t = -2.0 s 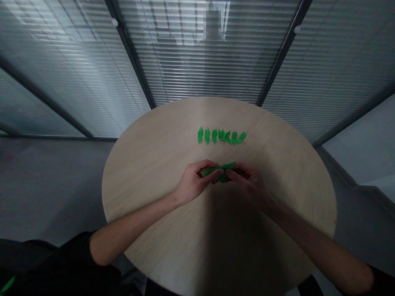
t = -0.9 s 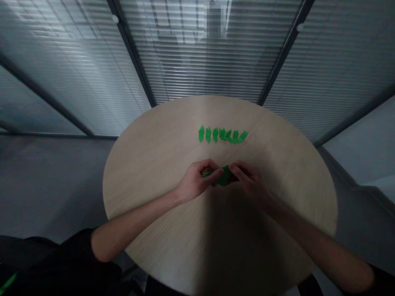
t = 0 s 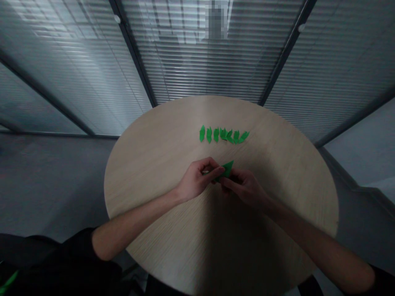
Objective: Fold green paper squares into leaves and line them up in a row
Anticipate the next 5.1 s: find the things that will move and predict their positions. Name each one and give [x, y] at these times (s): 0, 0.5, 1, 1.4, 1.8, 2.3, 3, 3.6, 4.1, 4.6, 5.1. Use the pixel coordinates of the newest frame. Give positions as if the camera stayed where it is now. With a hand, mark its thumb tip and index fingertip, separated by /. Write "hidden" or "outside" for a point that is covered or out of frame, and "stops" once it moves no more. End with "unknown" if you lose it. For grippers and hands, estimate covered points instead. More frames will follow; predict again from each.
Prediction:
green folded paper: [225, 171] [225, 170] [222, 169] [222, 168] [223, 167] [221, 167] [224, 182] [225, 177] [225, 179] [226, 178] [227, 169]
right hand: [218, 179]/[217, 183] [219, 174]/[221, 183] [219, 177]/[218, 184] [218, 176]/[218, 183] [219, 177]/[221, 186] [219, 177]/[219, 186] [226, 168]/[230, 181] [223, 174]/[223, 184] [229, 170]/[231, 180] [237, 160]/[233, 180] [221, 178]/[227, 189]

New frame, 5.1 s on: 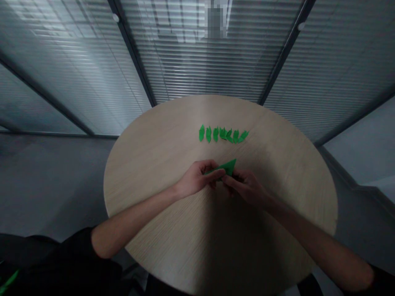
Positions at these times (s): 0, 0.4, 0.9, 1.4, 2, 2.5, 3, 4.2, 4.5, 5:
left hand: [228, 171]/[220, 176] [227, 174]/[216, 179] [219, 158]/[215, 165] [225, 172]/[218, 178] [224, 168]/[217, 173] [228, 174]/[216, 176] [222, 166]/[217, 173] [223, 165]/[219, 170] [225, 170]/[221, 173] [226, 173]/[220, 179]
right hand: [220, 177]/[227, 188] [226, 174]/[231, 183] [228, 169]/[234, 180] [222, 176]/[226, 185] [221, 174]/[223, 183] [220, 176]/[225, 186] [222, 174]/[227, 183] [227, 165]/[230, 174] [227, 165]/[228, 173] [226, 168]/[228, 178]

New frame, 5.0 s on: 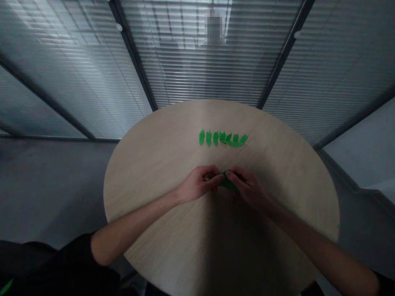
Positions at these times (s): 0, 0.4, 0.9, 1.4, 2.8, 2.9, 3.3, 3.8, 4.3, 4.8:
green folded paper: [226, 181] [227, 181] [226, 173] [224, 172] [225, 178] [225, 176] [221, 173] [221, 177] stops
left hand: [226, 177]/[221, 183] [226, 180]/[219, 186] [219, 167]/[215, 172] [220, 174]/[218, 167] [225, 174]/[225, 174] [226, 176]/[224, 174] [226, 177]/[222, 169] [225, 174]/[220, 179] [225, 172]/[221, 179] [223, 169]/[218, 180]
right hand: [226, 173]/[228, 182] [226, 173]/[230, 182] [228, 167]/[227, 174] [227, 169]/[227, 174] [227, 172]/[227, 173] [227, 172]/[226, 172] [227, 170]/[225, 175] [227, 171]/[226, 177] [225, 173]/[226, 178] [225, 173]/[225, 182]

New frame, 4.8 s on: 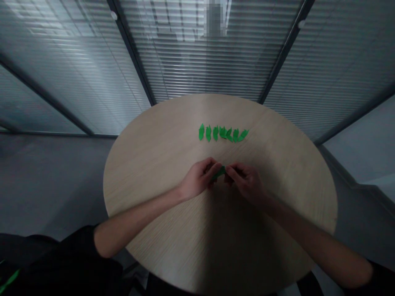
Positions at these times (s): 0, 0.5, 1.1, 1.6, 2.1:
left hand: [223, 164]/[217, 174] [221, 164]/[217, 174] [227, 172]/[221, 175] [219, 166]/[215, 179] [223, 167]/[221, 183]

